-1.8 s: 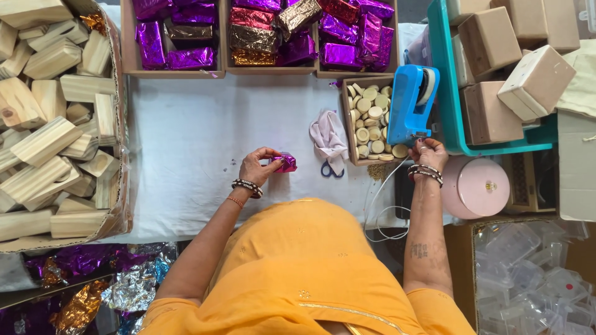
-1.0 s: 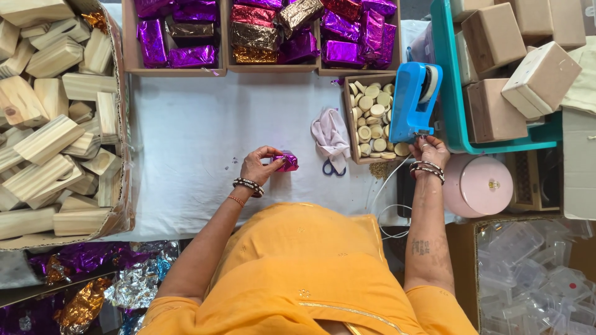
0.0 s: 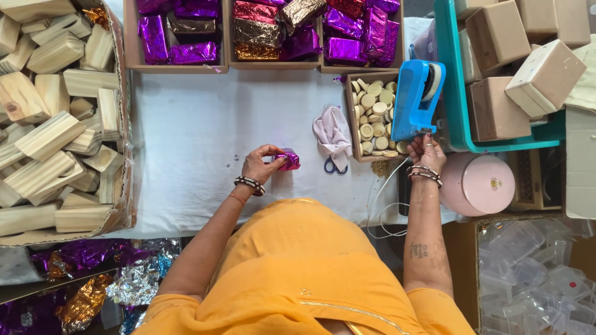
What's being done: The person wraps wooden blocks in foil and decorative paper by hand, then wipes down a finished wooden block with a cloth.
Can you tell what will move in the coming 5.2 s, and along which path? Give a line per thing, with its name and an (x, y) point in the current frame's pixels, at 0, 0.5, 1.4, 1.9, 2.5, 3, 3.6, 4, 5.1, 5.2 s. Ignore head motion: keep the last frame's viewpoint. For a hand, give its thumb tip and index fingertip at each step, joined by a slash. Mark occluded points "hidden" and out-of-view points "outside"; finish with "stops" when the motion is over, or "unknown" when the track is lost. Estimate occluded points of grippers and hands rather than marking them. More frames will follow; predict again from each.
right hand: (429, 133)/(425, 137) (427, 136)/(424, 140) (403, 140)/(403, 141) (291, 154)/(293, 157) (290, 151)/(297, 155) (292, 153)/(298, 151) (292, 158)/(297, 157) (288, 154)/(297, 155) (315, 155)/(314, 159) (315, 155)/(315, 160)

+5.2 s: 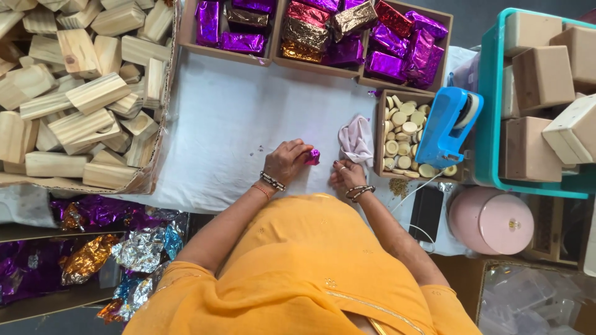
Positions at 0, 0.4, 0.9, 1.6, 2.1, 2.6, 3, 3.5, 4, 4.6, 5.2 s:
purple foil-wrapped block: (310, 156) (308, 161) (283, 134) (250, 26) (244, 31) stops
pale pink cloth: (356, 140) (356, 140) (356, 140) (356, 140) (356, 140) (351, 138) (328, 160) (323, 161) stops
plain wooden block: (79, 53) (79, 53) (79, 53) (79, 53) (79, 53) (79, 53) (79, 53) (79, 53) (79, 53) (79, 53) (75, 36)
left hand: (308, 155)/(310, 147) (309, 171)/(309, 160) (280, 131)/(268, 122) (234, 29)/(217, 21) (264, 139)/(264, 118) (265, 137)/(265, 116) (264, 138)/(264, 117) (259, 144)/(254, 125) (268, 161)/(259, 141) (245, 128)/(241, 112) (115, 52)/(57, 27)
right hand: (336, 163)/(335, 167) (337, 159)/(336, 164) (338, 160)/(335, 162) (340, 153)/(338, 157) (334, 158)/(337, 162) (357, 153)/(354, 142) (307, 181)/(313, 163) (324, 175)/(317, 157) (320, 175)/(317, 156) (316, 181)/(317, 151) (319, 177)/(321, 151)

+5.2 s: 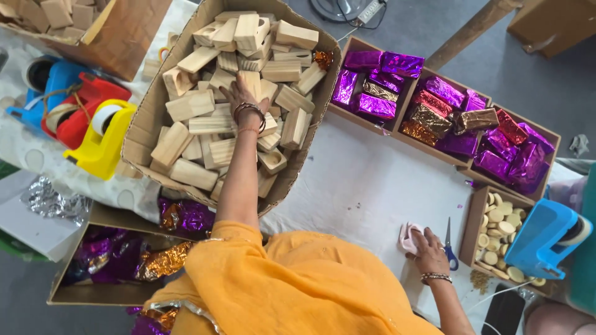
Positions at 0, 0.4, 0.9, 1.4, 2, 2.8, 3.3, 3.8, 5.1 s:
pale pink cloth: (411, 238) (415, 236) (416, 232) (453, 267) (481, 285) (512, 266) (497, 261) (512, 255) (474, 264)
plain wooden block: (250, 87) (243, 95) (282, 102) (441, 240) (453, 256) (468, 276) (483, 261) (477, 262) hidden
left hand: (269, 102)/(236, 76) (254, 110)/(231, 90) (262, 117)/(274, 97) (423, 232)/(436, 223) (449, 255)/(461, 258) (467, 259)/(471, 262) (473, 267)/(479, 242) (460, 248)/(468, 248) (451, 261)/(461, 243)
right hand: (407, 255)/(414, 229) (409, 252)/(417, 232) (410, 241)/(416, 229) (453, 250)/(459, 236) (443, 278)/(457, 267) (499, 253)/(492, 247) (504, 248)/(507, 238) (521, 246)/(504, 234) (450, 256)/(458, 245)

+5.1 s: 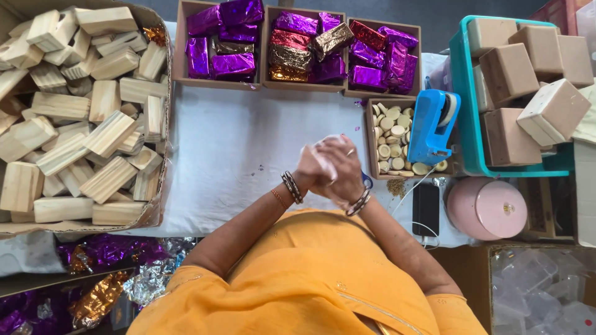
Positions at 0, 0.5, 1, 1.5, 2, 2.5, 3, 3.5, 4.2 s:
pale pink cloth: (325, 163) (372, 175) (381, 225) (397, 321) (407, 329) (435, 314) (491, 282) (425, 227) (379, 190)
plain wooden block: hidden (314, 159) (330, 178) (333, 185) (349, 203) (309, 181) (278, 164) stops
left hand: (330, 170)/(337, 150) (314, 140)/(320, 135) (336, 159)/(341, 153) (344, 172)/(351, 161) (361, 200)/(377, 197) (306, 158)/(306, 145) outside (388, 243)/(396, 248) (310, 214)/(330, 197)
right hand: (313, 165)/(317, 152) (361, 177)/(359, 174) outside outside/(464, 322) (443, 334)/(446, 320) outside/(463, 332) (507, 314)/(497, 314) (484, 327)/(490, 334) (378, 192)/(376, 181)

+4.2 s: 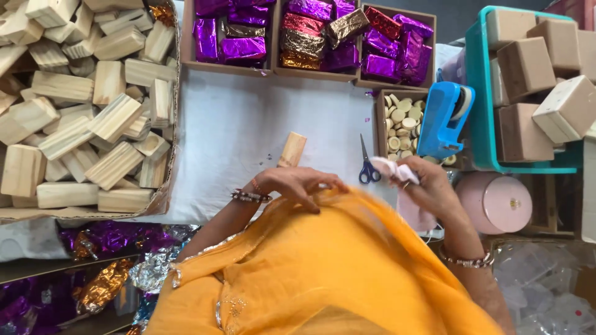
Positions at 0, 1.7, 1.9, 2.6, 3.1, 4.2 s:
pale pink cloth: (402, 181) (340, 175) stops
left hand: (323, 204)/(343, 187) (326, 217)/(340, 209) (309, 196)/(324, 183) (182, 189)/(188, 148) (142, 197)/(141, 148) (245, 163)/(250, 130)
right hand: (393, 183)/(391, 172) outside/(462, 302) outside/(292, 325) unknown

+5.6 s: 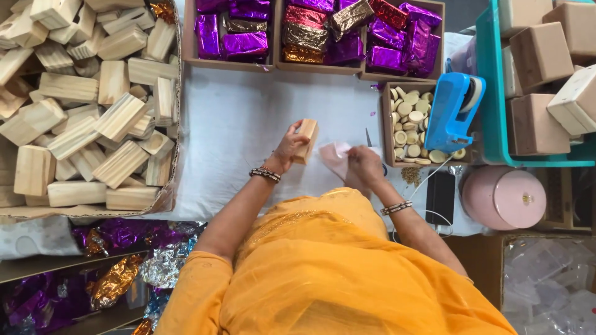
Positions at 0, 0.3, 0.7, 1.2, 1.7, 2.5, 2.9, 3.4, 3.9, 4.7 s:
pale pink cloth: (339, 158) (325, 125) (356, 123) (348, 149) (312, 140) (314, 146) (355, 127) (329, 146) (340, 132) (358, 134)
plain wooden block: (304, 140) (318, 143) (336, 146) (335, 162) (333, 134) (336, 133) (337, 156) (335, 163) (330, 134) (330, 146)
left hand: (308, 141)/(300, 122) (319, 123)/(335, 120) (331, 126)/(345, 128) (335, 133)/(350, 135) (319, 124)/(338, 129) (321, 124)/(339, 127) (334, 134)/(347, 133) (335, 137)/(345, 139) (328, 124)/(335, 116) (333, 129)/(344, 120)
right hand: (348, 157)/(347, 151) (314, 146)/(316, 140) (366, 96)/(358, 111) (344, 118)/(341, 124) (309, 146)/(308, 137) (315, 149)/(316, 148) (361, 106)/(357, 114) (335, 134)/(331, 138) (340, 135)/(337, 125) (363, 107)/(357, 107)

